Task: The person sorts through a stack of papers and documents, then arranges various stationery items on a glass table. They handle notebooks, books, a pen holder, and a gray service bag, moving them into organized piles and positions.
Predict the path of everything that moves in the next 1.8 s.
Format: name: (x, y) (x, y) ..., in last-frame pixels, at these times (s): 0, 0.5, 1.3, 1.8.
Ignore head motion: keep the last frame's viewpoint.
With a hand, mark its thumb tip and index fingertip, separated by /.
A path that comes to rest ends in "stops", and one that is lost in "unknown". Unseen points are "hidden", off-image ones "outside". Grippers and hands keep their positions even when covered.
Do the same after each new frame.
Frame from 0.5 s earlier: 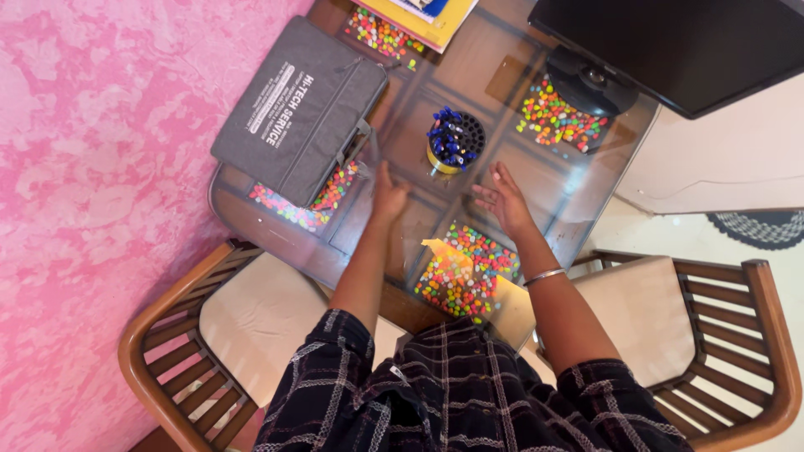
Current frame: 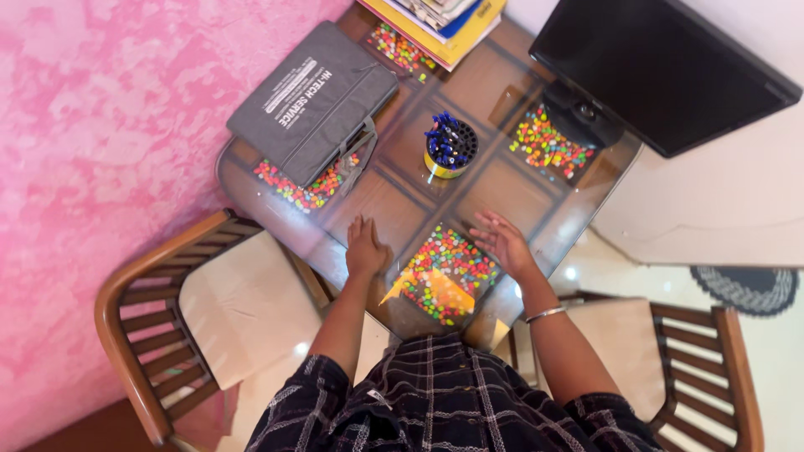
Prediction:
left hand: (382, 248)/(369, 219) (387, 237)/(393, 227) (362, 201)/(364, 190) (345, 172)/(345, 160)
right hand: (495, 220)/(484, 211) (528, 197)/(505, 190) (545, 167)/(514, 157) (536, 149)/(506, 141)

